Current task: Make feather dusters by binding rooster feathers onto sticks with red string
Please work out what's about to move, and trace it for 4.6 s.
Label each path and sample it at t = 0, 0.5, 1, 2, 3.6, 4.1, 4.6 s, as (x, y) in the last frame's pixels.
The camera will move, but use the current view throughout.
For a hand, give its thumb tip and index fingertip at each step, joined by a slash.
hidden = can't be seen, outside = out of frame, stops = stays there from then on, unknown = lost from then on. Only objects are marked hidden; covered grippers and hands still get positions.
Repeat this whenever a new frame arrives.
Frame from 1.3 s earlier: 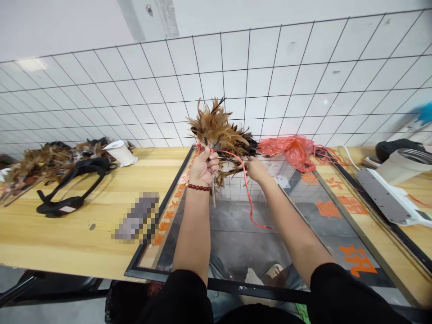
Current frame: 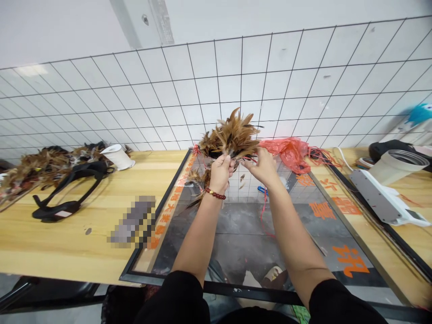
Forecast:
feather duster on wooden stick: (236, 138) (243, 155) (269, 154) (198, 137) (241, 142) (256, 147) (273, 153)
short red string: (265, 202) (274, 207) (256, 198) (225, 183) (259, 208) (253, 207) hidden
left hand: (235, 153)/(231, 162) (236, 170)/(236, 169) (250, 165)/(245, 174) (195, 151)/(194, 157) (242, 159)/(235, 164) unknown
right hand: (243, 161)/(247, 154) (247, 161)/(245, 167) unknown

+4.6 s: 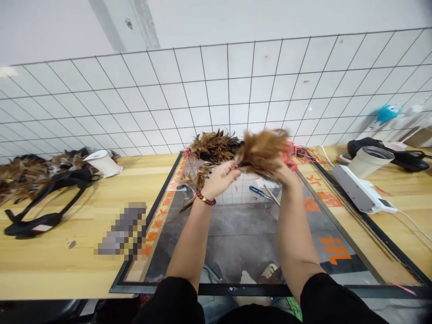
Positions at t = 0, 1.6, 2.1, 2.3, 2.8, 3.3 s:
feather duster on wooden stick: (260, 153) (215, 148) (203, 160) (198, 166) (198, 169) (205, 176)
short red string: hidden (249, 160) (240, 172) (240, 179) (232, 189) hidden
left hand: (244, 175)/(240, 174) (215, 161)/(214, 161) (212, 171)/(215, 173) (206, 179)/(209, 180) (209, 181)/(212, 185) (202, 179)/(217, 186)

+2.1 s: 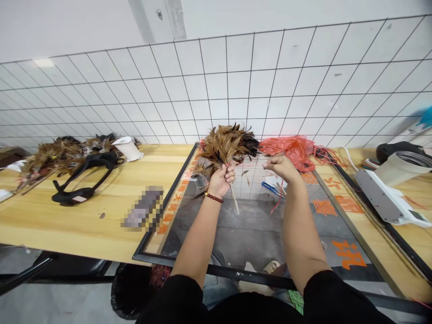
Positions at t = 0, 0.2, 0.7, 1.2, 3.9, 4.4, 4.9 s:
feather duster on wooden stick: (220, 151) (214, 157) (215, 159) (220, 167) (229, 161) (212, 162) (223, 164)
short red string: (255, 167) (254, 174) (246, 182) hidden (250, 199) (254, 194) (258, 201)
small tuft of brown feathers: hidden hidden hidden hidden hidden (256, 154) (245, 164)
left hand: (228, 163)/(231, 165) (221, 170)/(224, 172) (224, 172)/(226, 176) (217, 170)/(231, 178) (231, 176)/(233, 186) (221, 173)/(223, 179) (230, 172)/(233, 180)
right hand: (263, 167)/(266, 171) (263, 172)/(264, 175) (246, 157)/(244, 157) (229, 175)/(232, 175) unknown

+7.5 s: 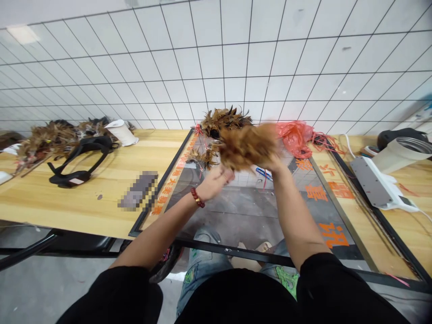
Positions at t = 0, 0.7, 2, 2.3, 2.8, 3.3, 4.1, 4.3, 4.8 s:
feather duster on wooden stick: (246, 149) (218, 133) (190, 146) (196, 148) (209, 148) (211, 136) (232, 144) (221, 131) (234, 145)
short red string: hidden (235, 156) (205, 163) (205, 164) hidden hidden hidden hidden (252, 186)
bunch of brown feathers: hidden hidden (220, 137) (230, 142) (220, 151) hidden hidden hidden hidden
left hand: (236, 171)/(234, 176) (223, 153)/(222, 155) (198, 161)/(203, 162) (202, 162)/(206, 163) (215, 164)/(214, 169) unknown
right hand: (241, 155)/(243, 160) (242, 154)/(243, 158) (216, 148)/(217, 148) (222, 146)/(226, 148) (213, 159)/(214, 159) (219, 157)/(217, 153) (241, 162)/(238, 158) (244, 157)/(240, 153) (238, 161)/(239, 167)

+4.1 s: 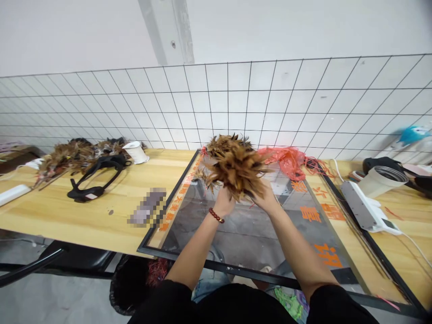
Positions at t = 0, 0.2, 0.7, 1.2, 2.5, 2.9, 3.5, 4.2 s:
feather duster on wooden stick: (236, 169) (228, 159) (238, 170) (236, 170) (268, 208) (227, 164) (220, 170) (230, 181)
short red string: hidden hidden (253, 206) (254, 209) hidden (234, 183) (240, 199) (253, 222)
small tuft of dark brown feathers: hidden (240, 191) (240, 191) (240, 191) (240, 191) (240, 191) (239, 189) (234, 184)
left hand: (238, 189)/(239, 186) (236, 178)/(233, 189) (243, 185)/(239, 192) (245, 186)/(239, 193) (241, 208)/(243, 206) (226, 182)/(221, 188) (217, 183)/(216, 190) (220, 183)/(231, 199)
right hand: (244, 186)/(241, 181) (246, 181)/(243, 177) (241, 184)/(241, 188) (241, 183)/(249, 187) (248, 184)/(247, 187) (243, 185)/(242, 189) (243, 185)/(238, 183) (234, 193)/(230, 195)

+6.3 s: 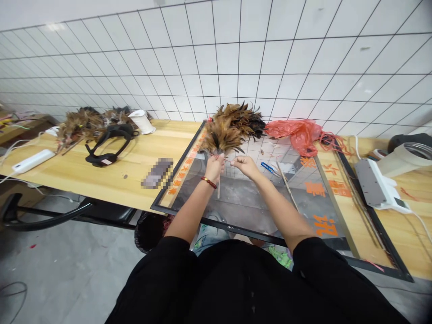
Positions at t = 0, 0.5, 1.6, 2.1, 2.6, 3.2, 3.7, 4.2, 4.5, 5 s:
feather duster on wooden stick: (222, 140) hidden (243, 145) (246, 143) (257, 135) (282, 110) (173, 103) (187, 101) (229, 127) (226, 136)
short red string: (229, 162) (245, 158) (265, 176) (262, 176) (271, 158) (289, 145) (198, 129) (227, 128) (269, 152) (265, 156)
long red string: hidden hidden (334, 143) (315, 155) (307, 169) (303, 168) (276, 145) (319, 188) (353, 215) (342, 210)
right hand: (231, 161)/(233, 165) (247, 159)/(250, 165) (334, 154)/(333, 150) (295, 165)/(293, 167) (285, 174)/(285, 178) (289, 133)/(293, 135) (394, 165)/(396, 171) outside (267, 172)/(262, 168) (259, 170)/(259, 167)

